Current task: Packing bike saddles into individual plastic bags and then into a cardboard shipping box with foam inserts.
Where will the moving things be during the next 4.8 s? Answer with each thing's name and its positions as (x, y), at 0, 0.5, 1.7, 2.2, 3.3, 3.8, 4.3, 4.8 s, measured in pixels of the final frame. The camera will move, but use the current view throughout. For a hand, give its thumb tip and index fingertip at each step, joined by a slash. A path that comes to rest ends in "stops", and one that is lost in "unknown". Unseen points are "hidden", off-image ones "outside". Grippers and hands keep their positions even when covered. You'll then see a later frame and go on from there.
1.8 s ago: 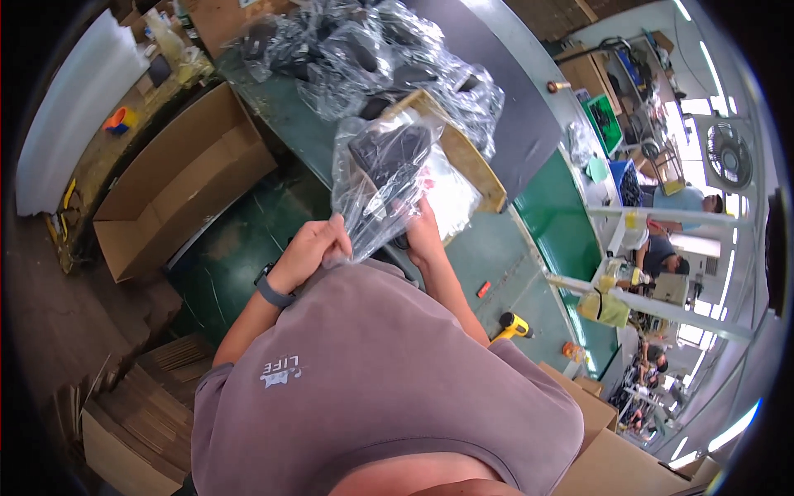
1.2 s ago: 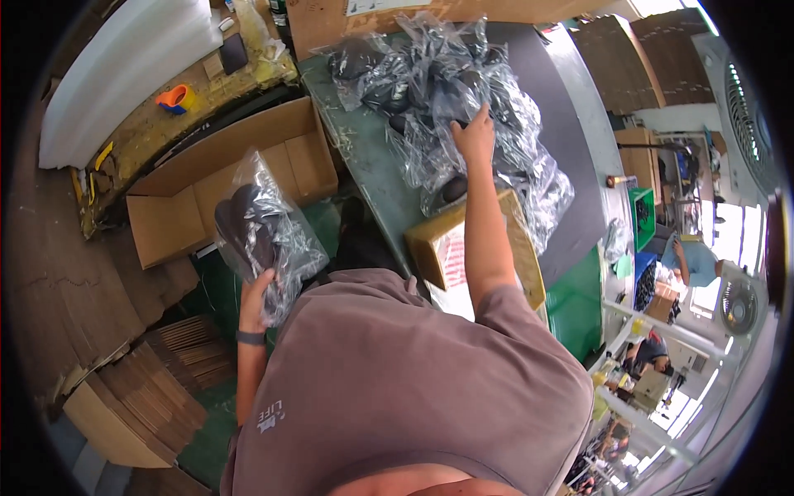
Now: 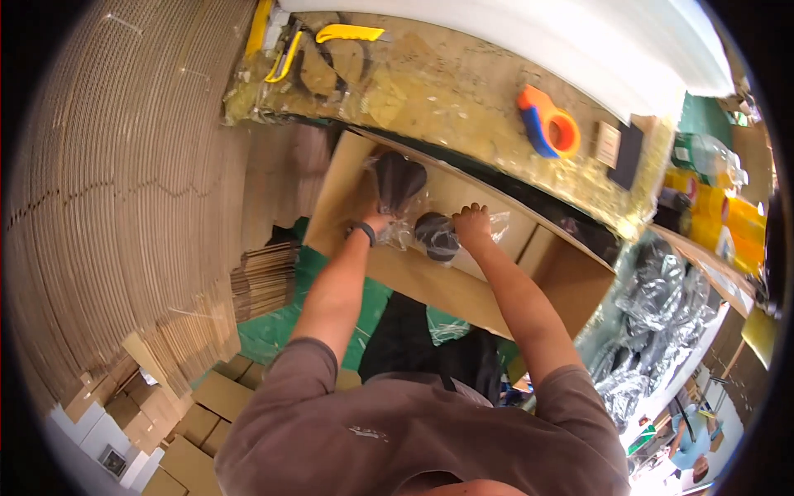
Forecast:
black saddle in plastic bag: (444, 234) (431, 206) (423, 211) stops
clear bag of labels with red print: hidden hidden (270, 64) (274, 62) (451, 483) outside (590, 463) (559, 410)
left hand: (394, 217)/(389, 203) (397, 208)/(395, 182) (223, 66)/(248, 50) (278, 66)/(279, 61) (402, 441)/(437, 416) outside/(590, 482) outside/(624, 466) (545, 450)/(573, 413)
right hand: (465, 225)/(463, 221) (426, 188)/(423, 151) unknown

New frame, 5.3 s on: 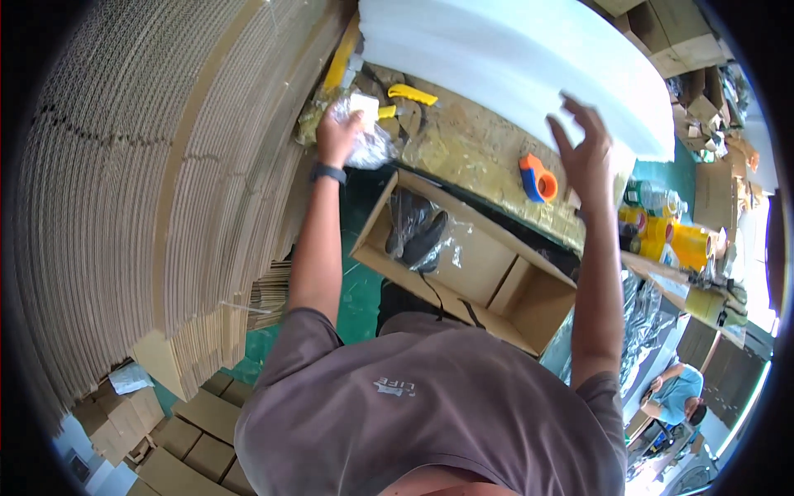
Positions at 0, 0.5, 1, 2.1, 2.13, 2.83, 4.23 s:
clear bag of labels with red print: (361, 130) (370, 115) stops
clear plastic label bag: hidden hidden hidden (534, 326) (539, 335) (618, 430) (557, 380)
left hand: (373, 115)/(366, 110) (366, 30)/(365, 25) outside (559, 312)/(572, 256) (560, 336)/(573, 287) (607, 428)/(605, 416) (567, 337)/(568, 335)
right hand: (559, 123)/(569, 101) (550, 46)/(558, 25) (538, 36)/(551, 17) (539, 321)/(556, 288) (536, 342)/(537, 330) (601, 442)/(606, 446) (551, 409)/(560, 392)

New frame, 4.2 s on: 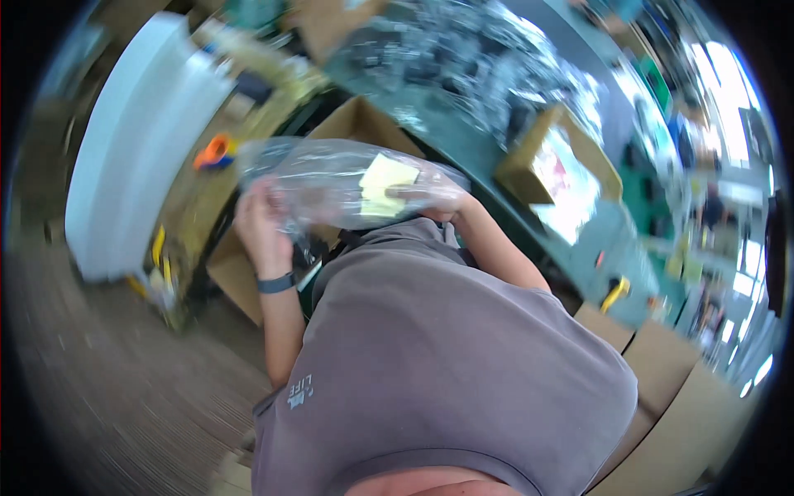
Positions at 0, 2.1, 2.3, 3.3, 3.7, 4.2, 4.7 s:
stack of white paper labels: (387, 186) (252, 229) (233, 235) (266, 206) (292, 187) (304, 183) (297, 187)
left hand: (254, 186)/(263, 178) (258, 239)/(249, 206) (217, 248)/(235, 213) (252, 208)/(268, 188) (294, 187)/(289, 176) (278, 198)/(287, 188) (270, 205)/(282, 196)
right hand: (391, 191)/(380, 169) (256, 224)/(257, 214) (235, 225)/(233, 212) (318, 137)/(317, 135) (314, 173)/(308, 166) (316, 167)/(303, 164) (310, 168)/(297, 166)

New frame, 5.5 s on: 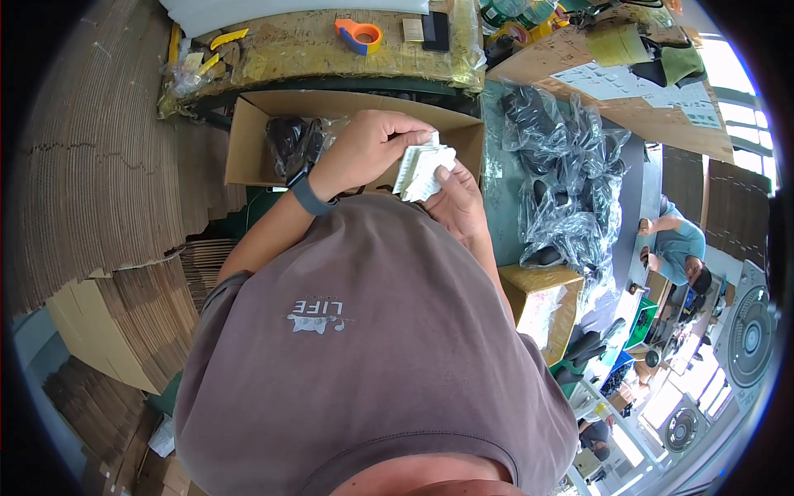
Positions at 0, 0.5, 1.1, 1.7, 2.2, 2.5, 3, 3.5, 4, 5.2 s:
stack of white paper labels: (424, 170) (377, 127) (308, 32) stops
black saddle in plastic bag: hidden hidden hidden (561, 201) (576, 183) (545, 188) (521, 207) (423, 156) (321, 157) (354, 149)
black saddle in plastic bag: hidden hidden hidden (609, 287) (599, 287) (600, 275) (597, 283) (473, 198) (356, 147) (379, 153)
left hand: (425, 132)/(430, 129) (373, 132)/(380, 124) (310, 32)/(303, 29) (402, 80)/(397, 63) (550, 208)/(572, 194) (538, 216)/(556, 190) (514, 222)/(512, 208) (410, 184)/(404, 173) (330, 175)/(325, 168) (494, 189)/(488, 178)
right hand: (442, 166)/(431, 153) (381, 144)/(396, 112) (408, 180)/(422, 168) (509, 269)/(514, 267) (603, 262)/(609, 279) (593, 265)/(602, 285) (607, 282)/(602, 277) (493, 221)/(498, 210) (370, 153)/(368, 150) (548, 136)/(546, 127)

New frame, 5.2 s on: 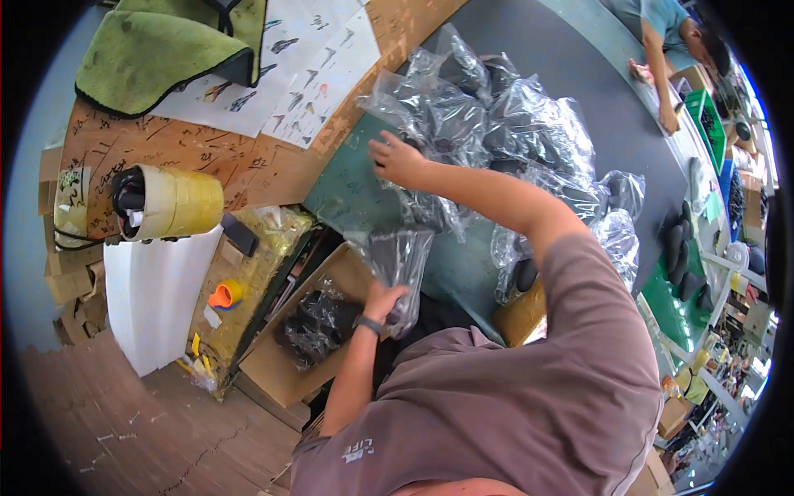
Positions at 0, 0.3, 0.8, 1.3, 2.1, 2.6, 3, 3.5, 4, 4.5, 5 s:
black saddle in plastic bag: (397, 267) (361, 320) (373, 290) (350, 293) stops
black saddle in plastic bag: (416, 174) (414, 209) (377, 297) (367, 287) (361, 282) stops
black saddle in plastic bag: hidden hidden hidden hidden (418, 220) (422, 291) (382, 286) (366, 271) (364, 277) stops
black saddle in plastic bag: hidden hidden hidden hidden (480, 198) (482, 186) (457, 248) (462, 246) (467, 247) (471, 244) (473, 239)
left hand: (405, 289)/(398, 274) (381, 347)/(374, 328) (385, 305)/(379, 297) (351, 332)/(346, 326) (425, 248)/(392, 249) (411, 328)/(405, 302) (382, 308)/(388, 301) (369, 273)/(349, 285) (336, 292)/(312, 310) (323, 320)/(306, 333) (289, 309)/(287, 303)
right hand: (391, 174)/(381, 168) (402, 178)/(398, 178) (394, 317)/(379, 294) (364, 301)/(366, 295) (436, 280)/(438, 252) (473, 190)/(478, 188) (470, 275)/(485, 248) (471, 273)/(486, 248) (475, 268)/(482, 243) (479, 262)/(482, 245) (477, 260)/(494, 241)

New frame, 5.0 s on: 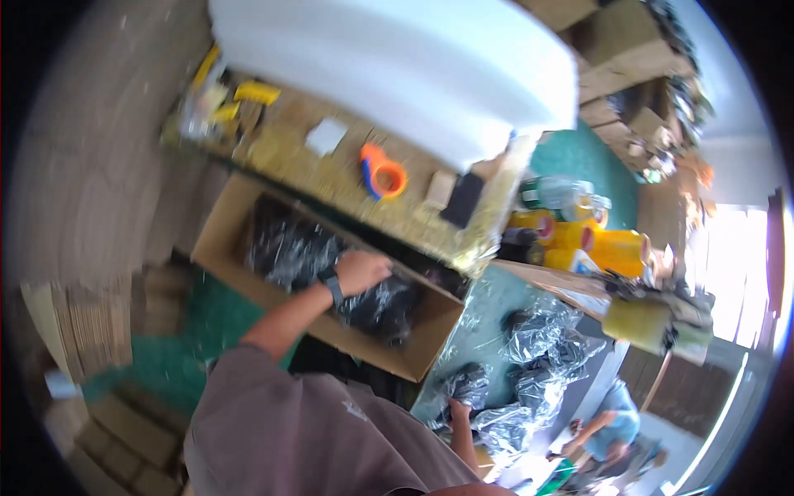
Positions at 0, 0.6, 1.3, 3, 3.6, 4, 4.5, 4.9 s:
black saddle in plastic bag: (464, 391) (459, 382) (504, 391) (244, 241) (260, 233) (274, 251) stops
white foam sheet: (409, 43) (410, 23) (358, 310) (353, 294) stops
black saddle in plastic bag: hidden hidden hidden (293, 253) (277, 243) (294, 264) stops
black saddle in plastic bag: hidden hidden hidden hidden (526, 420) (518, 420) (492, 383) (478, 372)
black saddle in plastic bag: hidden hidden (485, 426) (485, 426) (485, 426) (495, 428) (472, 399) (484, 391)
left hand: (387, 273)/(386, 264) (471, 31)/(462, 32) (444, 356)/(440, 353) (249, 232)/(253, 230) (269, 290)/(279, 260) (441, 360)/(462, 339) (454, 380)/(483, 350) (433, 379)/(440, 374)
right hand: (447, 399)/(458, 400) (441, 382)/(458, 379) (485, 410)/(480, 401) (288, 276)/(291, 262) (461, 350)/(483, 349) (500, 408)/(508, 430) (466, 415)/(491, 408) (482, 411)/(483, 395)

